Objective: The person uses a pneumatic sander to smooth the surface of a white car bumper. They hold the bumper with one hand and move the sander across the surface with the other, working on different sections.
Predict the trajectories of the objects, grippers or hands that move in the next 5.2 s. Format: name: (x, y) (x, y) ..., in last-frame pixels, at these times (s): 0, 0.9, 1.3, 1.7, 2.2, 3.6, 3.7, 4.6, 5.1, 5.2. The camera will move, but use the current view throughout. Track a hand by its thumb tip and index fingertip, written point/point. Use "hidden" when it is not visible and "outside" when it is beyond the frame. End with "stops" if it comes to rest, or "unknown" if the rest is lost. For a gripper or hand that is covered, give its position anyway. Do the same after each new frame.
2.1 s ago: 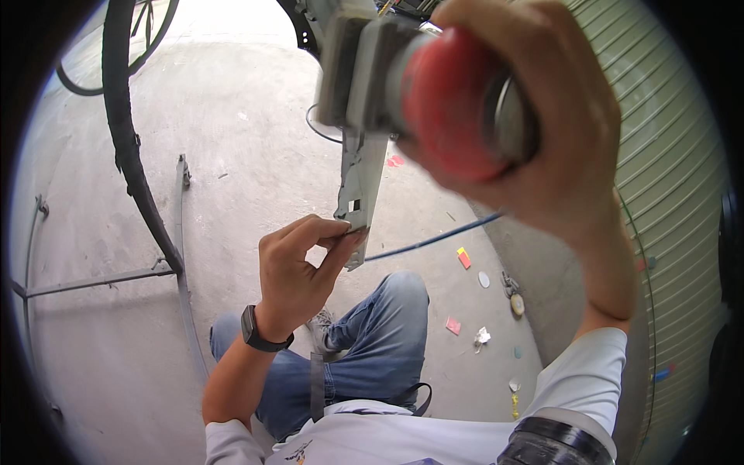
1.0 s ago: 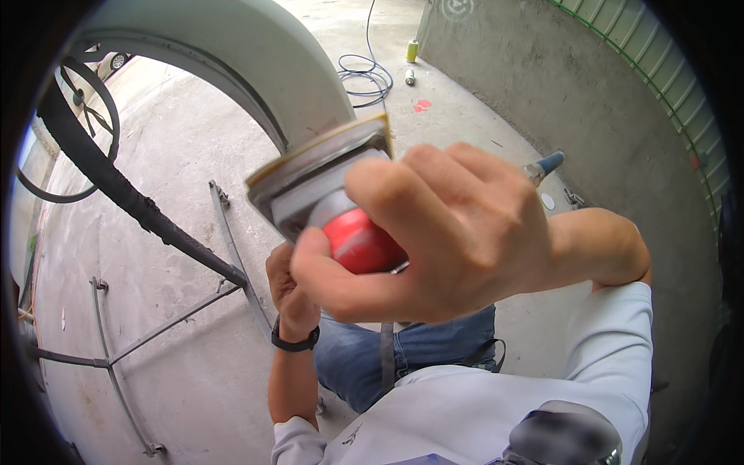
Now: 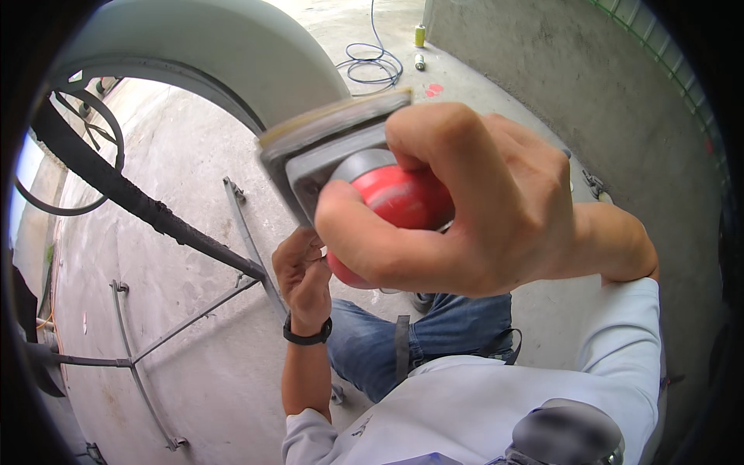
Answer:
red and grey pneumatic sander: (360, 180) (246, 55) (244, 119) (226, 83) (294, 129) (379, 183) (399, 206) (389, 247) (375, 248) (383, 252)
left hand: (323, 273)/(326, 222) (324, 269)/(330, 218) (326, 269)/(332, 217) (330, 268)/(338, 216) (328, 267)/(336, 216) (301, 221)/(319, 219) (298, 223)/(318, 232) (248, 207)/(302, 203) (236, 210)/(301, 212) (232, 208)/(300, 213)
right hand: (381, 216)/(352, 225) (288, 127)/(219, 71) (267, 114)/(200, 57) (280, 118)/(208, 51) (289, 113)/(225, 33) (379, 219)/(398, 145) (388, 236)/(413, 174) (375, 264)/(372, 260) (369, 273)/(363, 274) (382, 272)/(381, 273)

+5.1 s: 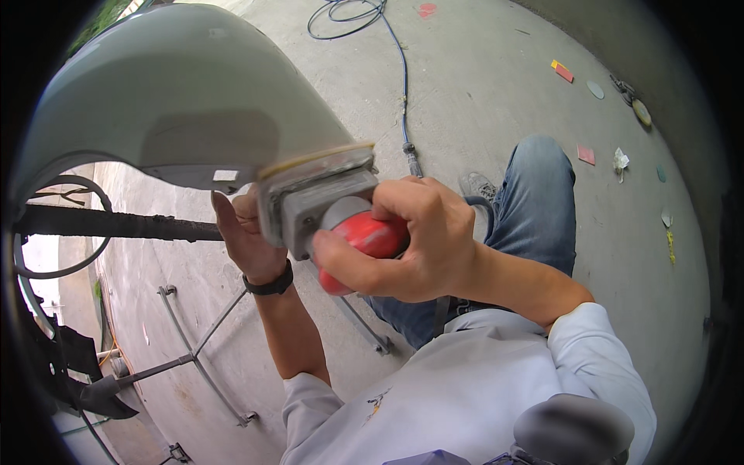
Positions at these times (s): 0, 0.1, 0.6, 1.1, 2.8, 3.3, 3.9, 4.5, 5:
red and grey pneumatic sander: (337, 215) (362, 211) (361, 209) (375, 206) (397, 169) (401, 166) (403, 162) (406, 190) (405, 192)
left hand: (204, 207)/(264, 188) (200, 207)/(259, 191) (165, 235)/(191, 196) (161, 239)/(207, 186) (231, 240)/(214, 197) (237, 231)/(228, 193) (248, 229)/(255, 199) (242, 222)/(236, 185) (234, 228)/(222, 189)
right hand: (344, 243)/(315, 258) (372, 232)/(357, 241) (361, 239)/(355, 240) (375, 222)/(384, 218) (380, 206)/(423, 145) (382, 199)/(422, 149) (395, 180)/(425, 151) (388, 222)/(426, 165) (383, 227)/(424, 176)

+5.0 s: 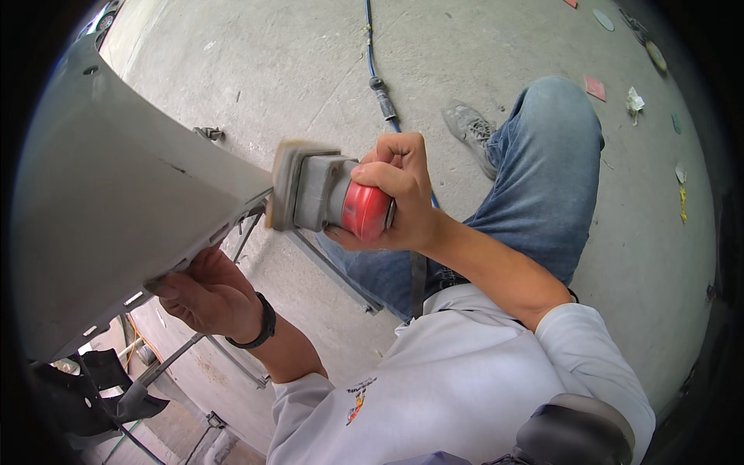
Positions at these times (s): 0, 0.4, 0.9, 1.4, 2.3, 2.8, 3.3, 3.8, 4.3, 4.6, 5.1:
red and grey pneumatic sander: (331, 194) (329, 195) (324, 196) (366, 134) (290, 164) (307, 167) (319, 167) (311, 177) (338, 168) (313, 211) (323, 210)
left hand: (154, 293)/(133, 251) (154, 293)/(136, 251) (155, 293)/(134, 250) (154, 303)/(126, 255) (158, 290)/(137, 247) (154, 294)/(136, 245) (151, 299)/(137, 246) (152, 301)/(135, 249) (152, 301)/(132, 255) (149, 302)/(126, 260) (145, 305)/(133, 249)
right hand: (316, 235)/(345, 178) (313, 240)/(338, 178) (316, 235)/(338, 177) (348, 177)/(393, 106) (296, 212)/(331, 117) (303, 213)/(352, 119) (299, 220)/(352, 123) (299, 231)/(351, 130) (320, 209)/(369, 135) (313, 253)/(344, 176) (316, 252)/(339, 190)

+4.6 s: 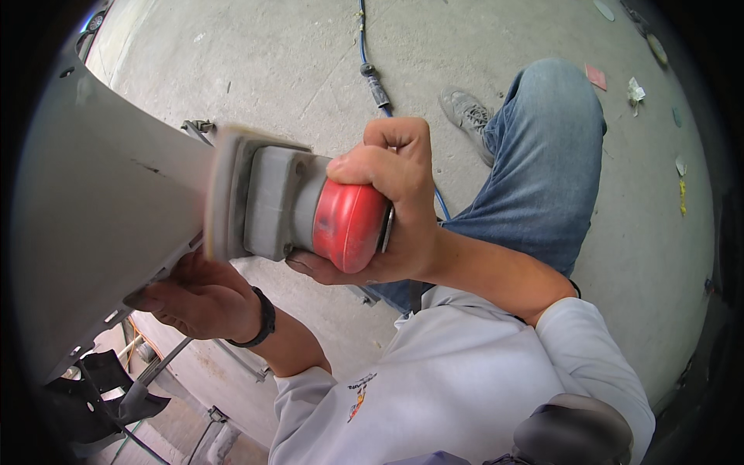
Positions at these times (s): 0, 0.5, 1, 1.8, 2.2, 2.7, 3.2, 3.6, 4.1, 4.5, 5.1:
red and grey pneumatic sander: (299, 203) (310, 203) (317, 200) (279, 185) (322, 147) (336, 145) (361, 128) (415, 86) (324, 90) (269, 170) (253, 165)
left hand: (137, 306)/(112, 264) (132, 310)/(117, 252) (136, 316)/(109, 269) (139, 315)/(111, 290) (147, 322)/(116, 279) (149, 311)/(128, 259) (175, 274)/(161, 231) (301, 147)/(253, 146) (205, 333)/(177, 309) (182, 301)/(169, 276) (184, 296)/(177, 272)
right hand: (302, 248)/(331, 165) (306, 247)/(326, 181) (310, 244)/(327, 169) (278, 250)/(329, 115) (295, 205)/(350, 103) (311, 207)/(362, 103) (341, 153)/(382, 97) (403, 114)/(450, 51) (338, 75)/(309, 75) (250, 141)/(243, 175) (240, 140)/(233, 170)

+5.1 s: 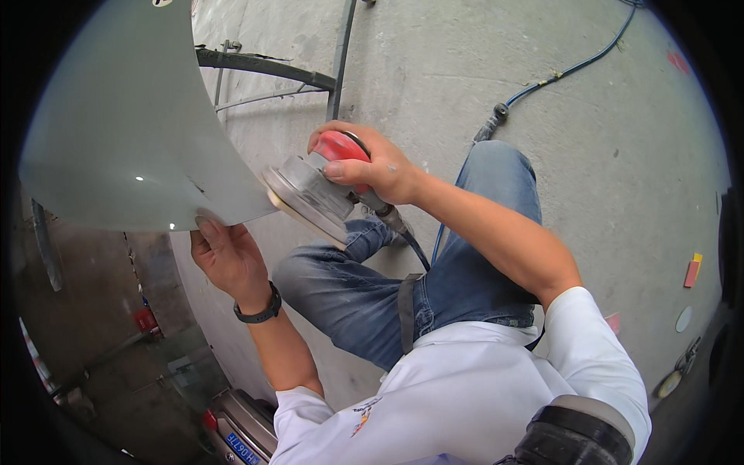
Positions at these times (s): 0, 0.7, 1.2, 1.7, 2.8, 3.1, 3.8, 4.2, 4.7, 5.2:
red and grey pneumatic sander: (319, 183) outside (276, 138) outside (198, 132) hidden outside (139, 179) hidden hidden
left hand: (200, 229)/(206, 200) (224, 239)/(223, 208) (206, 251)/(204, 215) (206, 240)/(206, 200) (213, 260)/(197, 223) (209, 257)/(201, 218) (175, 165)/(193, 100) (183, 151)/(204, 102) (164, 208)/(185, 124) (167, 220)/(186, 133)

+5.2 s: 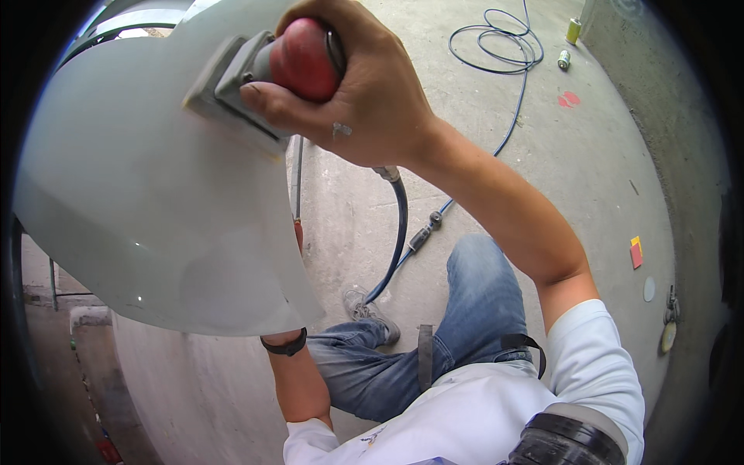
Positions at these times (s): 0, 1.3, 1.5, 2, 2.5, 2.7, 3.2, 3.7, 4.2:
red and grey pneumatic sander: (267, 76) (289, 201) (310, 94) (296, 143) (323, 308) (301, 231) (338, 299) (331, 325) (309, 268)
left hand: (216, 292)/(241, 218) (230, 287)/(234, 228) unknown
right hand: (251, 71)/(295, 24) (296, 234)/(299, 169) (293, 127)/(321, 66) (296, 186)/(312, 117) (333, 323)/(323, 313) (308, 272)/(305, 232) (347, 314)/(342, 311) (346, 331)/(334, 343) (318, 290)/(320, 262)

